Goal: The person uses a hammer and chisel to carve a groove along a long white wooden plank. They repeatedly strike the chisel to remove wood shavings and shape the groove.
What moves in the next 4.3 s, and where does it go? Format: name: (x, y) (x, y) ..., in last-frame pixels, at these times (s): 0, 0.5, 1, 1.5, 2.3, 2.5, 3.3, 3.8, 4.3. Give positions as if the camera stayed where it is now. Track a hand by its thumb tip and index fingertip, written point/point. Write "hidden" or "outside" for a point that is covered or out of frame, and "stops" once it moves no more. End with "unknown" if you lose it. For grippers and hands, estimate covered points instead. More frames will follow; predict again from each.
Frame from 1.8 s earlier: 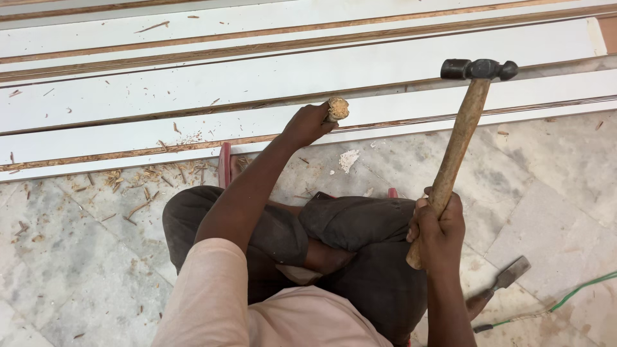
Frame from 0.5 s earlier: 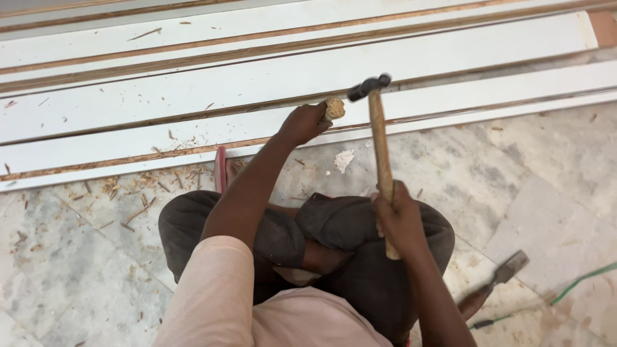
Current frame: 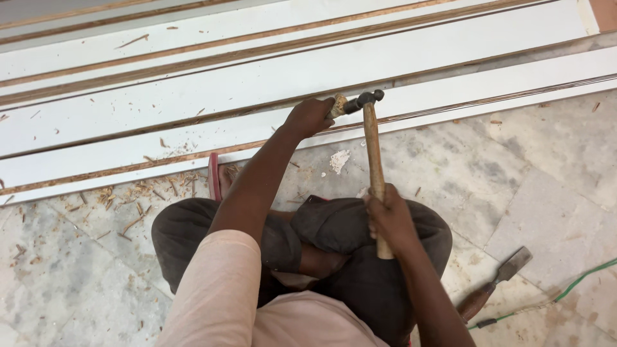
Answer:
ball-peen hammer with wooden handle: (374, 159) (371, 161) (380, 162) (387, 158) (425, 152) (412, 157) (449, 133) (422, 137) (400, 145)
chisel with frayed pale handle: (329, 114) (327, 116) (328, 117) (328, 118) (316, 113) (316, 114) (316, 116) (317, 119) (313, 115)
left hand: (332, 123)/(332, 105) (330, 127)/(331, 108) (330, 128)/(329, 114) (327, 128)/(327, 117) (321, 125)/(314, 113) (320, 125)/(314, 112) (318, 129)/(317, 110) (319, 131)/(317, 115) (315, 127)/(313, 112)
right hand: (369, 197)/(371, 195) (360, 197)/(363, 195) (368, 198)/(370, 196) (376, 194)/(377, 191) (398, 188)/(400, 184) (392, 193)/(394, 189) (408, 190)/(410, 178) (394, 189)/(396, 181) (383, 192)/(384, 182)

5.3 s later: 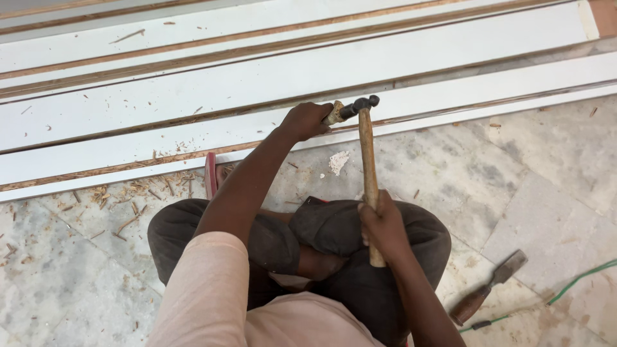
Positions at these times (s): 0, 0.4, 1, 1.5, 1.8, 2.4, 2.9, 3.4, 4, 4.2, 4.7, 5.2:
ball-peen hammer with wooden handle: (369, 167) (372, 163) (363, 169) (349, 175) (372, 164) (405, 153) (395, 152) (437, 135) (444, 129) (443, 129) (411, 147) (417, 146)
chisel with frayed pale handle: (326, 119) (326, 119) (319, 122) (306, 131) (295, 115) (316, 117) (322, 122) (314, 116) (318, 118) stops
left hand: (329, 131)/(328, 115) (331, 133)/(326, 118) (320, 134)/(321, 119) (305, 143)/(305, 129) (298, 127)/(295, 112) (320, 130)/(317, 113) (325, 135)/(326, 114) (318, 128)/(314, 112) (322, 129)/(318, 114) (324, 131)/(321, 115) stops
right hand: (360, 206)/(362, 203) (360, 200)/(364, 197) (353, 204)/(359, 203) (344, 209)/(347, 208) (359, 199)/(361, 194) (387, 193)/(389, 185) (369, 198)/(376, 192) (409, 187)/(412, 177) (413, 189)/(416, 177) (413, 189)/(416, 177) (393, 196)/(394, 185) (398, 196)/(399, 185)

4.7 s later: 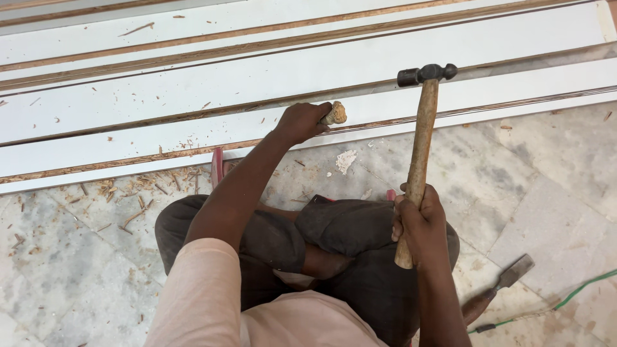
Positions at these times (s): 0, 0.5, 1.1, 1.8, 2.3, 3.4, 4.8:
ball-peen hammer with wooden handle: (420, 149) (427, 149) (375, 170) (465, 136) (404, 144) (495, 135) (411, 154)
chisel with frayed pale handle: (327, 119) (329, 118) (317, 119) (322, 115) (324, 116) (325, 117) (281, 122)
left hand: (328, 129)/(328, 111) (332, 130)/(331, 113) (319, 129)/(317, 114) (326, 126)/(325, 107) (327, 127)/(325, 111) (328, 131)/(327, 115) (287, 128)/(284, 114)
right hand: (401, 199)/(402, 188) (406, 199)/(407, 188) (367, 210)/(369, 207) (426, 197)/(428, 185) (392, 194)/(392, 184) (450, 196)/(453, 183) (394, 186)/(395, 184)

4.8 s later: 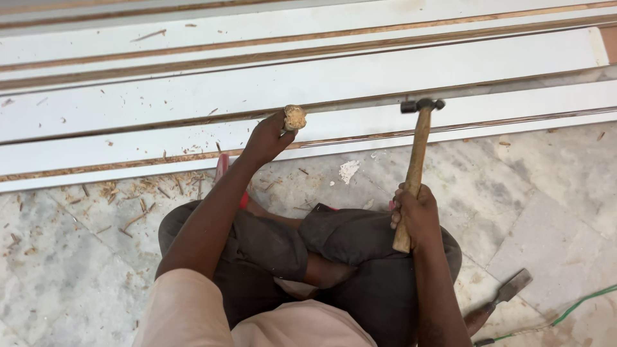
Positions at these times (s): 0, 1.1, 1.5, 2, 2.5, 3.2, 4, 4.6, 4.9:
ball-peen hammer with wooden handle: (416, 162) (392, 176) (402, 169) (389, 171) (391, 168) (395, 166) (353, 175) (352, 174) (358, 173)
chisel with frayed pale handle: (288, 125) (285, 152) (285, 148) (282, 150) (277, 149) (283, 133) (251, 111) (264, 115) (265, 116)
long white grooved plank: (384, 126) (384, 126) (384, 126) (384, 126) (384, 126) (387, 116) (332, 124) stops
left hand: (294, 132)/(291, 118) (301, 151)/(304, 148) (299, 148)/(299, 142) (299, 143)/(300, 143) (294, 145)/(296, 142) (309, 158)/(308, 109) (271, 115)/(257, 105) (279, 122)/(275, 112) (282, 121)/(274, 118)
right hand: (399, 192)/(399, 190) (392, 188)/(389, 191) (403, 186)/(403, 192) (391, 186)/(387, 195) (390, 184)/(390, 185) (392, 183)/(391, 186) (356, 197)/(363, 190) (351, 195)/(359, 190) (357, 193)/(365, 188)

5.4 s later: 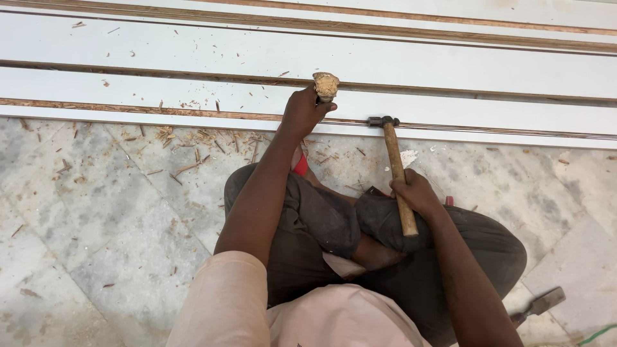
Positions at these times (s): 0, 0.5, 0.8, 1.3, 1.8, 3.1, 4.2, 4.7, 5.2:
ball-peen hammer with wooden handle: (396, 166) (395, 164) (389, 157) (380, 144) (457, 125) (398, 165) (388, 187) (394, 185) (383, 165)
chisel with frayed pale handle: (321, 97) (328, 101) (331, 103) (329, 101) (335, 104) (347, 116) (345, 122) (340, 118) (335, 117)
left hand: (337, 105)/(325, 98) (339, 111)/(330, 103) (340, 112)/(332, 104) (342, 111)/(331, 106) (342, 115)/(332, 109) (349, 120)/(350, 118) (351, 125)/(358, 121) (344, 118)/(351, 115) (335, 117)/(343, 114)
right hand: (393, 182)/(398, 184) (391, 182)/(395, 180) (377, 183)/(385, 170) (375, 178)/(380, 181) (403, 169)/(409, 157) (381, 191)/(384, 192) (376, 211)/(377, 210) (383, 210)/(383, 207) (371, 190)/(373, 188)

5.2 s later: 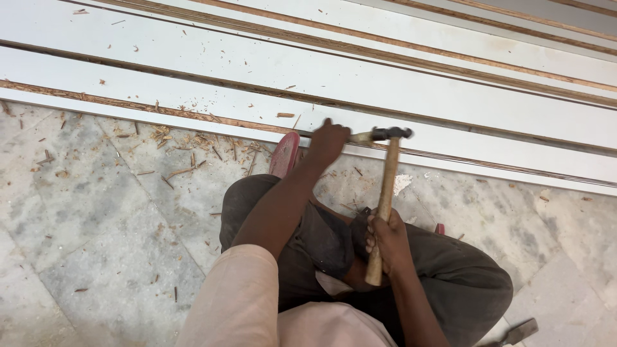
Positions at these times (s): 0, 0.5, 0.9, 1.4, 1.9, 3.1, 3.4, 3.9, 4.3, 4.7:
ball-peen hammer with wooden handle: (387, 193) (420, 187) (390, 194) (403, 195) (413, 176) (439, 196) (388, 209) (401, 211) (395, 212) (394, 211)
chisel with frayed pale handle: (337, 137) (340, 136) (327, 117) (333, 108) (333, 112) (348, 146) (333, 136) (346, 119) stops
left hand: (338, 137)/(346, 134) (339, 137)/(350, 133) (328, 124)/(333, 120) (338, 118)/(337, 109) (338, 122)/(337, 114) (347, 148)/(353, 147) (328, 137)/(334, 135) (351, 129)/(351, 121) stops
right hand: (372, 217)/(374, 215) (397, 216)/(397, 213) (379, 221)/(379, 220) (387, 223)/(387, 221) (394, 219)/(395, 214) (403, 223)/(405, 222) (375, 230)/(374, 229) (386, 232)/(386, 232) (379, 232)/(381, 233) (379, 232)/(380, 232)

